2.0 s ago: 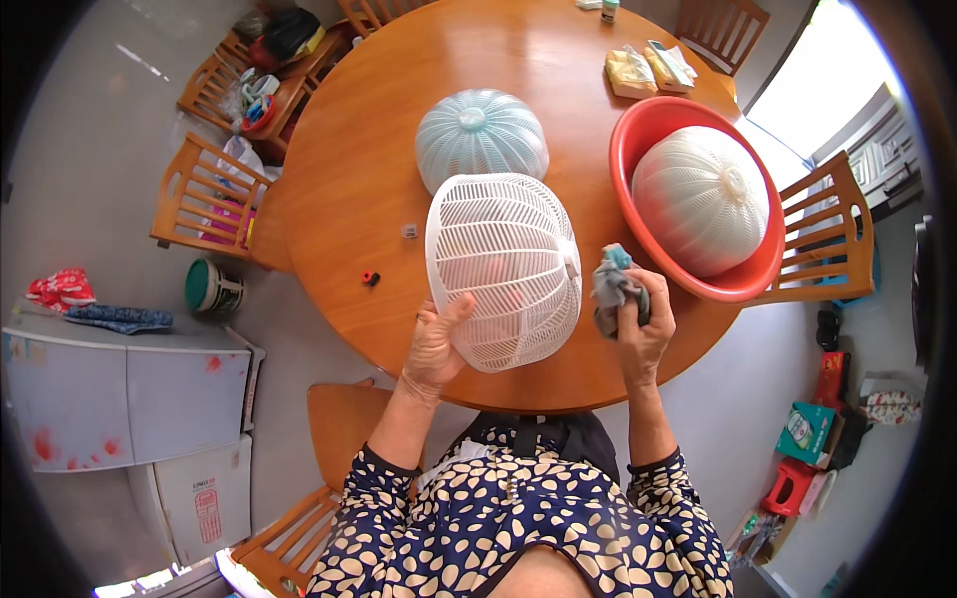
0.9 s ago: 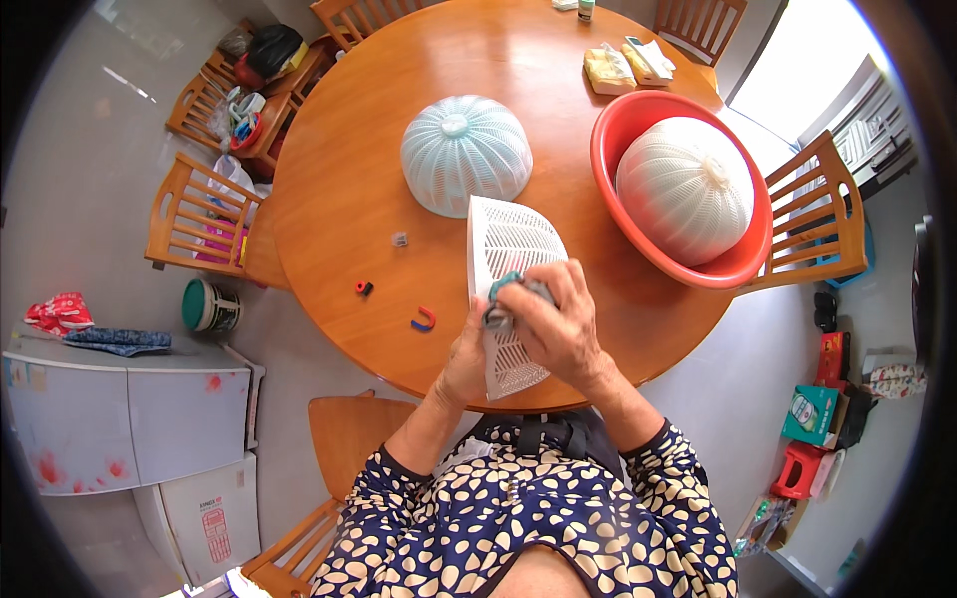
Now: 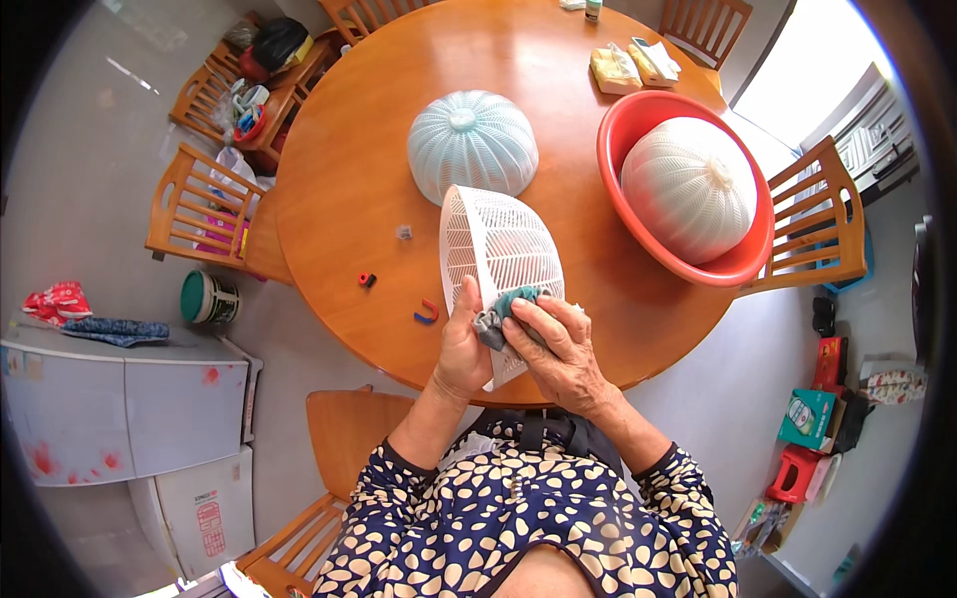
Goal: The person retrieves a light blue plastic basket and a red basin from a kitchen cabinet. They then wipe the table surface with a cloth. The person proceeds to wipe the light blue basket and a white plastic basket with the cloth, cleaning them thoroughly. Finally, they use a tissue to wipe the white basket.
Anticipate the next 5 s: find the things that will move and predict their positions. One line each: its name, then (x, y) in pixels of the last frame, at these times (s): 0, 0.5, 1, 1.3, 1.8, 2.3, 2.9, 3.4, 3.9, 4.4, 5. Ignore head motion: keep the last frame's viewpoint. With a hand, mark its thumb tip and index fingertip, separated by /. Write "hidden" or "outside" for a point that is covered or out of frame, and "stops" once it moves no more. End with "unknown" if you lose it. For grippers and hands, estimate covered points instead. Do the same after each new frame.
white slotted plastic basket cover: (501, 277) (488, 274) (506, 270) (506, 279) (517, 286) (521, 286) (503, 290) stops
gray and teal cloth: (510, 315) (577, 293) (540, 279) (529, 277) (551, 234) (518, 311) (497, 287) (591, 309) (579, 315) (574, 320) (554, 299)
left hand: (464, 280)/(516, 271) (485, 287)/(512, 263) (503, 299)/(522, 265) (486, 277)/(527, 264) (482, 290)/(525, 276) (468, 292)/(534, 288) (448, 291)/(510, 276) (449, 289)/(503, 265) (457, 295)/(503, 273) unknown
right hand: (528, 352)/(508, 323) (568, 320)/(564, 311) (544, 306)/(532, 279) (540, 310)/(521, 288) (561, 245)/(548, 218) (529, 353)/(509, 336) (528, 340)/(505, 324) (588, 317)/(592, 300) (581, 308)/(581, 286) (578, 313)/(576, 292) (552, 331)/(557, 302)

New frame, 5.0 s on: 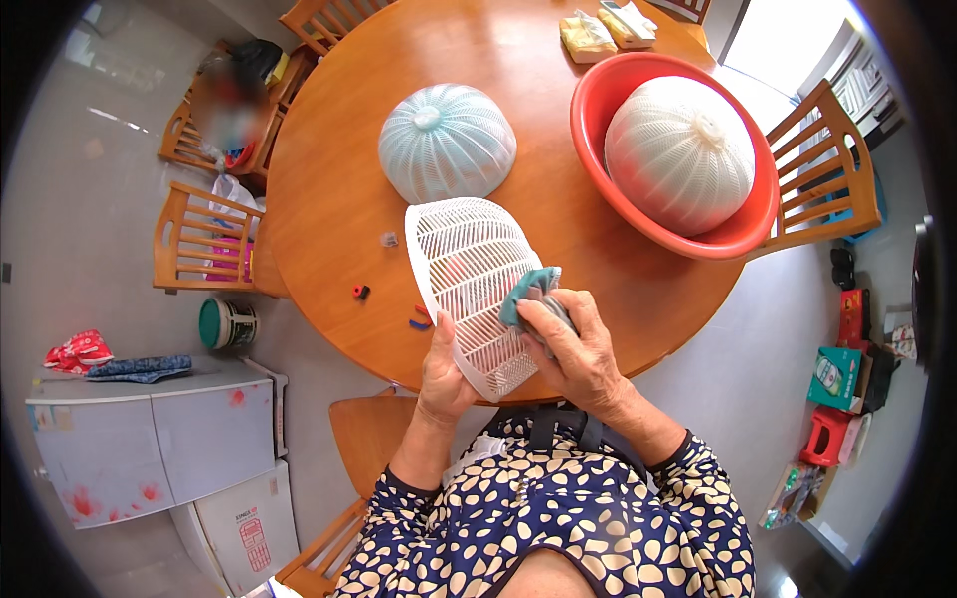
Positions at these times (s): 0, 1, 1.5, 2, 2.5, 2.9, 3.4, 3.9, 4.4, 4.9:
white slotted plastic basket cover: (478, 293) (544, 301) (540, 294) stops
gray and teal cloth: (534, 299) (542, 289) (597, 263) (584, 316) (575, 256) (609, 320) (578, 253) (597, 312) (570, 248) (452, 312)
left hand: (436, 313)/(489, 288) (465, 319)/(492, 299) (491, 320)/(462, 292) (575, 346)/(540, 285) (575, 351)/(538, 288) (566, 352)/(534, 291) (569, 358)/(521, 276) (569, 357)/(521, 274) (570, 362)/(531, 279) (578, 363)/(566, 312)
right hand: (537, 332)/(535, 303) (557, 316)/(550, 300) (600, 269)/(599, 250) (588, 337)/(581, 320) (576, 230)/(573, 217) (617, 319)/(631, 281) (590, 233)/(589, 213) (575, 345)/(602, 310) (573, 270)/(573, 241) (466, 300)/(460, 291)

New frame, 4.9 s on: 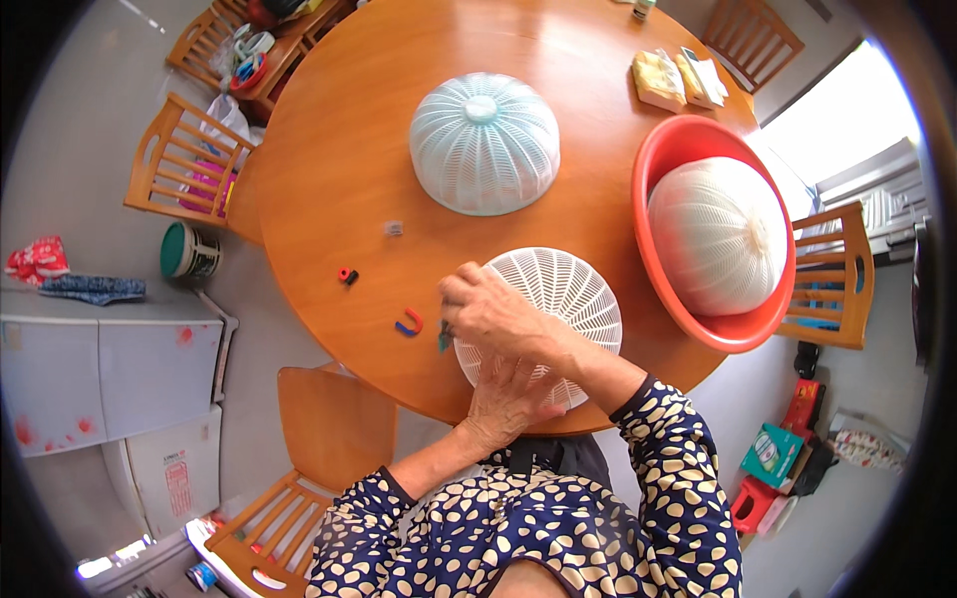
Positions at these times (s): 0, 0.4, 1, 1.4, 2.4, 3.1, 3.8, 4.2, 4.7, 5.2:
gray and teal cloth: (447, 329) (541, 237) (447, 344) (517, 238) (616, 349) (525, 427) (554, 418) (645, 347) (644, 359) (644, 359)
left hand: (560, 408)/(566, 359) (569, 414)/(576, 355) (574, 413)/(577, 354) (569, 407)/(575, 351) (546, 408)/(562, 328) (553, 394)/(560, 316) (561, 373)/(558, 312) (551, 365)/(540, 313) (565, 350)/(537, 309) (576, 356)/(538, 324)
right hand: (465, 320)/(461, 309) (548, 237)/(551, 241) (447, 328)/(454, 327) (522, 233)/(529, 239) (631, 342)/(623, 337) (545, 408)/(536, 410) (569, 431)/(568, 416) (643, 363)/(668, 336) (762, 126)/(752, 121) (664, 83)/(663, 80)

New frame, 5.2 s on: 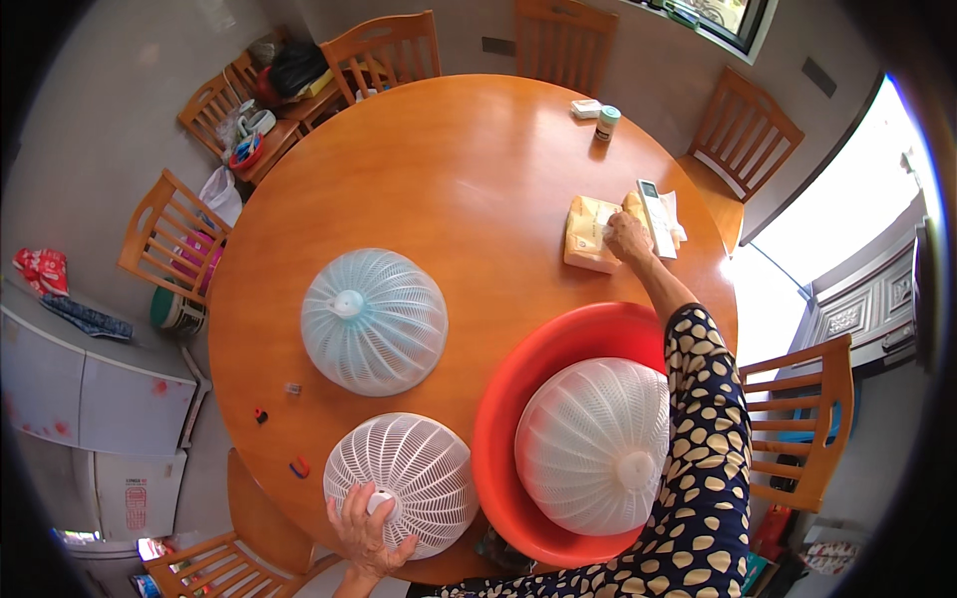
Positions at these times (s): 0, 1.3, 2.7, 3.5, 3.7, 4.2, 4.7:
white paper tissue: (607, 227) (601, 228) (410, 486) (427, 398) (421, 407) (435, 440) (444, 473)
left hand: (418, 535)/(389, 502) (421, 536)/(391, 505) (418, 529)/(383, 486) (420, 542)/(397, 501) (420, 540)/(396, 501) (420, 537)/(386, 496) (399, 546)/(379, 498)
right hand: (609, 228)/(611, 223) (614, 226)/(614, 223) (417, 522)/(416, 497) (413, 432)/(425, 414) (410, 448)/(417, 422) (412, 484)/(418, 457) (425, 515)/(430, 491)

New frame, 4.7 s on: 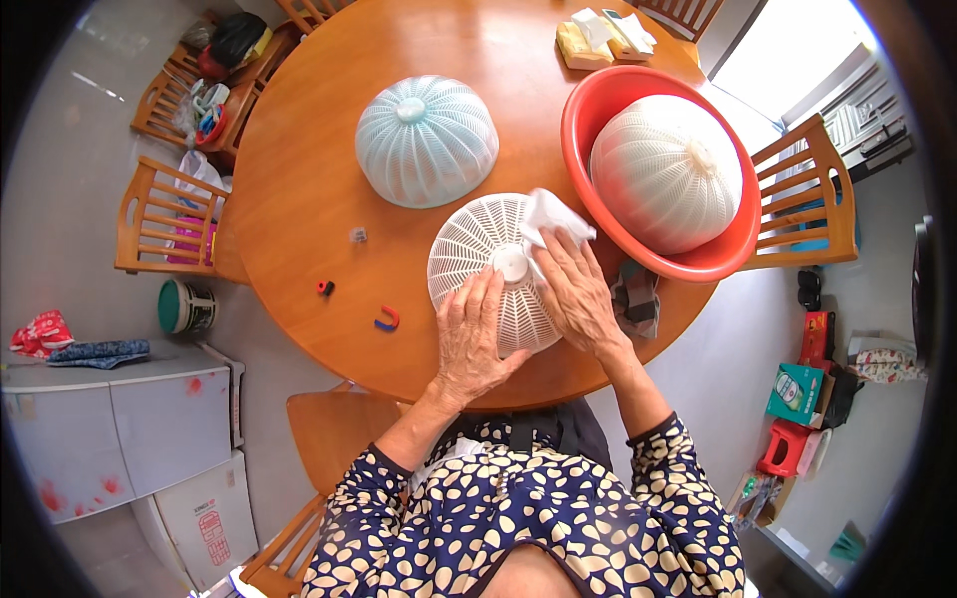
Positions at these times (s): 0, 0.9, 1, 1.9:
white paper tissue: (552, 220) (486, 278) (486, 276) (471, 221)
left hand: (526, 351)/(497, 274) (503, 319)/(480, 272) (505, 323)/(485, 276) (481, 242)/(468, 208)
right hand: (545, 288)/(541, 255) (527, 317)/(516, 283) (544, 298)/(533, 260) (513, 293)/(504, 251)

